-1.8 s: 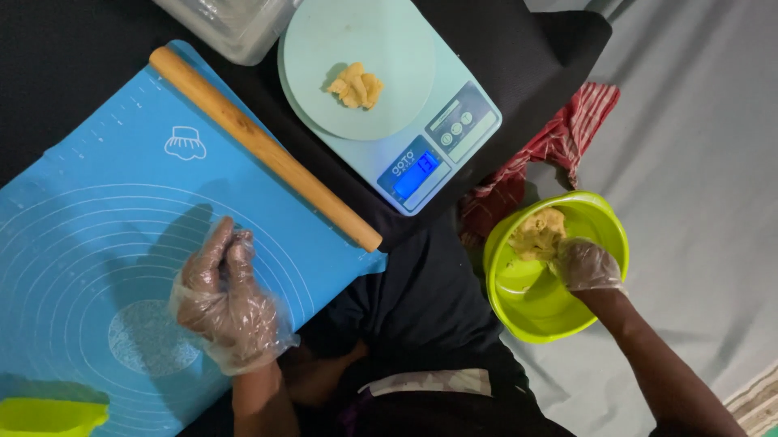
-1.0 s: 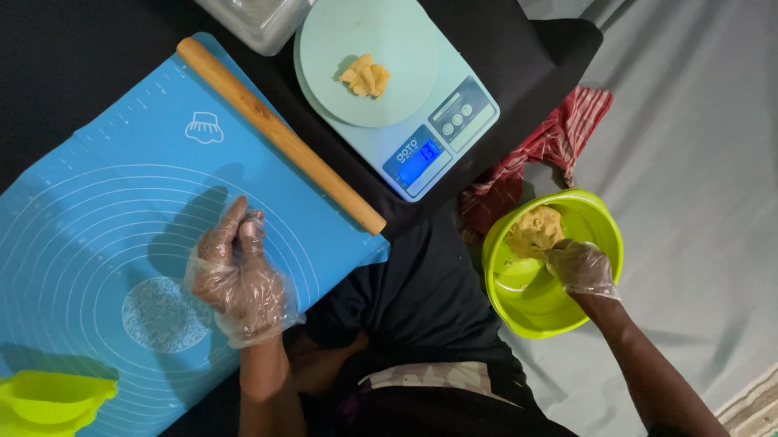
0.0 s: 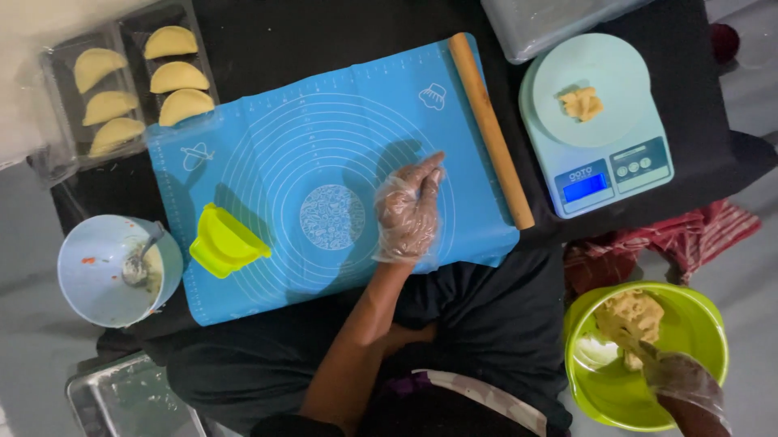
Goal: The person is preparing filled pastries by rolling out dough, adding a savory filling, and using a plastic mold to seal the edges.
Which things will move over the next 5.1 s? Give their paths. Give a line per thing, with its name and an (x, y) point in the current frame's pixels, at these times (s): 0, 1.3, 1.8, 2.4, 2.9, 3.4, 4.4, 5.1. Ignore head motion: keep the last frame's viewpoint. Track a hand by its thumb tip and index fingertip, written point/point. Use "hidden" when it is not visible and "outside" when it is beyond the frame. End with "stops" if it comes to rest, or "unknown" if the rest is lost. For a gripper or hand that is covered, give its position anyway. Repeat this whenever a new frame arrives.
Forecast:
smaller pinch of yellow dough: (633, 358) (687, 295) (708, 74) (662, 46) (662, 46) (662, 46) (620, 68) (642, 81)
left hand: (438, 175)/(441, 156) (434, 156)/(440, 136) (431, 167)/(434, 149) (421, 173)/(419, 153) (402, 200)/(403, 180) (435, 171)/(431, 149) (607, 97)/(603, 55) (612, 112)/(616, 73)
right hand: (664, 373)/(659, 351) (667, 308)/(657, 284) (646, 95)/(683, 78) (738, 230)/(744, 208) (529, 297)/(537, 274) (595, 263)/(601, 235) (610, 80)/(602, 76) (628, 87)/(626, 81)

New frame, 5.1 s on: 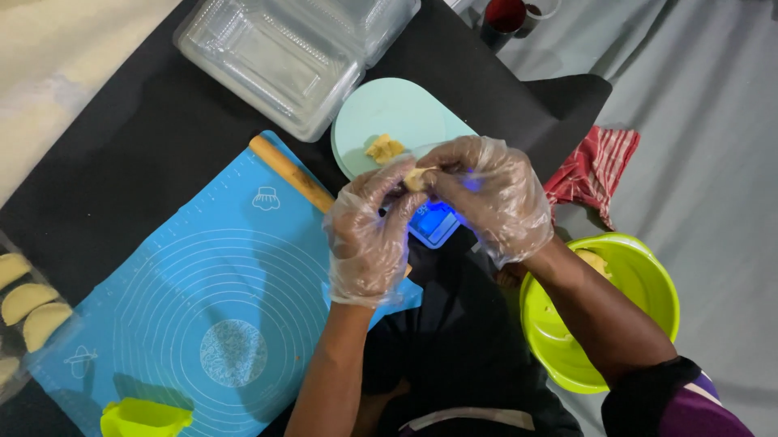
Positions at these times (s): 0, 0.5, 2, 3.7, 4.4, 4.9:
small lump of yellow dough: (384, 149) (384, 149) (384, 149) (258, 188) (302, 285) (283, 303)
left hand: (427, 193)/(412, 165) (428, 178)/(429, 173) (276, 293)/(256, 267) (226, 385)/outside (238, 263)/(231, 253) (317, 319)/(298, 293)
right hand: (426, 173)/(424, 166) (438, 177)/(437, 171) (591, 285)/(589, 268) (266, 186)/(269, 174) (302, 303)/(288, 286) (296, 320)/(299, 304)

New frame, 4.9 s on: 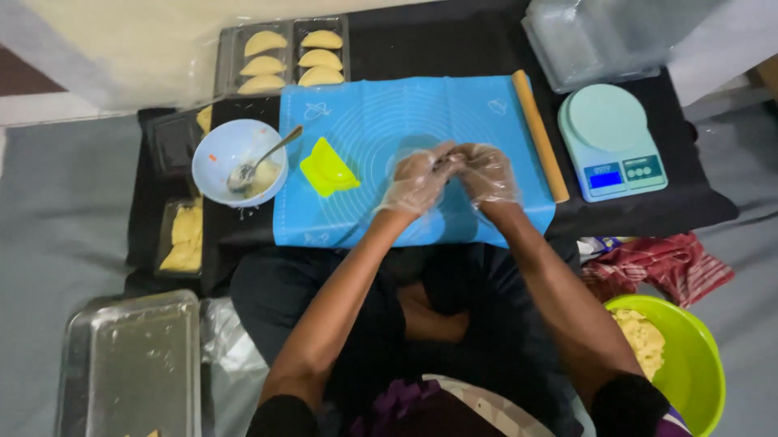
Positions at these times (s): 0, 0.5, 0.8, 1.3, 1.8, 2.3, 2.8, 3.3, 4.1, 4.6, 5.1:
small lump of yellow dough: (436, 157) (423, 158) hidden hidden hidden hidden (433, 121) (438, 126) (446, 133) (444, 115) (452, 130)
left hand: (459, 164)/(451, 149) (410, 145)/(409, 150) (399, 152)/(407, 143) (394, 148)/(400, 122) (400, 149)/(408, 129) (402, 151)/(407, 130) (402, 167)/(406, 141) (405, 158)/(407, 138) (407, 149)/(409, 129) stops
right hand: (449, 154)/(451, 152) (415, 152)/(418, 148) (419, 142)/(427, 153) (427, 117)/(422, 116) (441, 107)/(430, 122) (438, 98)/(434, 125) (419, 120)/(420, 103) (441, 115)/(427, 138) (432, 102)/(436, 96) (422, 112)/(424, 95) (471, 84)/(442, 117)

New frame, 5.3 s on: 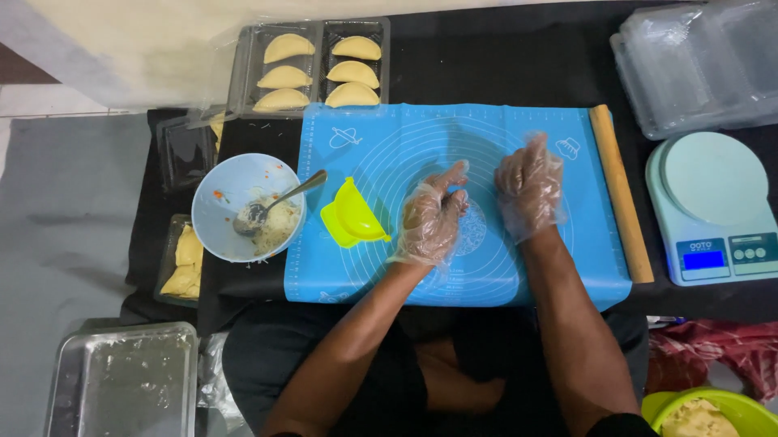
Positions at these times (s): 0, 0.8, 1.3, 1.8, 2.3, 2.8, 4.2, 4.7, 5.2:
small lump of yellow dough: (509, 169) (494, 161) (484, 156) (472, 187) (476, 175) (479, 188) (475, 190) (484, 201) (473, 194)
left hand: (459, 192)/(463, 165) (456, 188)/(459, 161) (456, 188)/(456, 162) (490, 200)/(465, 170) (486, 181)/(472, 173) (487, 181)/(474, 176) (483, 187)/(470, 179) (491, 195)/(489, 179) (473, 181)/(466, 174)
right hand: (553, 136)/(530, 177) (516, 141)/(494, 149) (460, 167)/(474, 140) (467, 167)/(460, 166) (464, 181)/(468, 159) (485, 182)/(491, 138) (482, 186)/(477, 180) (493, 183)/(489, 193) (469, 196)/(480, 198)

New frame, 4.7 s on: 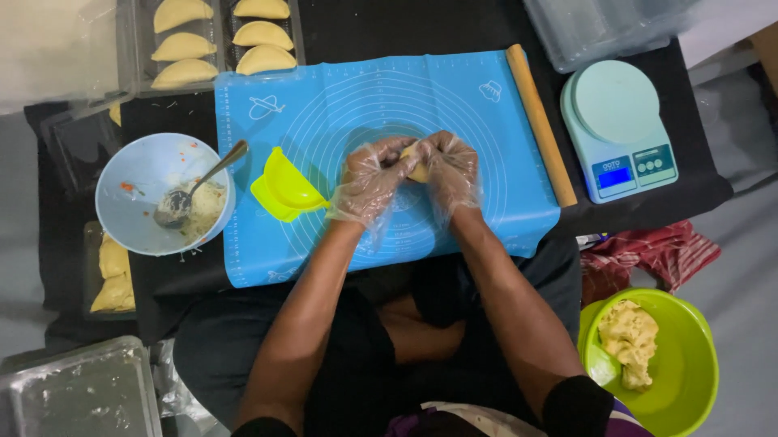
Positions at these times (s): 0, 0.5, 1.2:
left hand: (421, 154)/(416, 139) (403, 144)/(395, 138) (418, 154)/(410, 155)
right hand: (421, 143)/(420, 154) (400, 159)/(412, 160) (403, 147)/(407, 148)

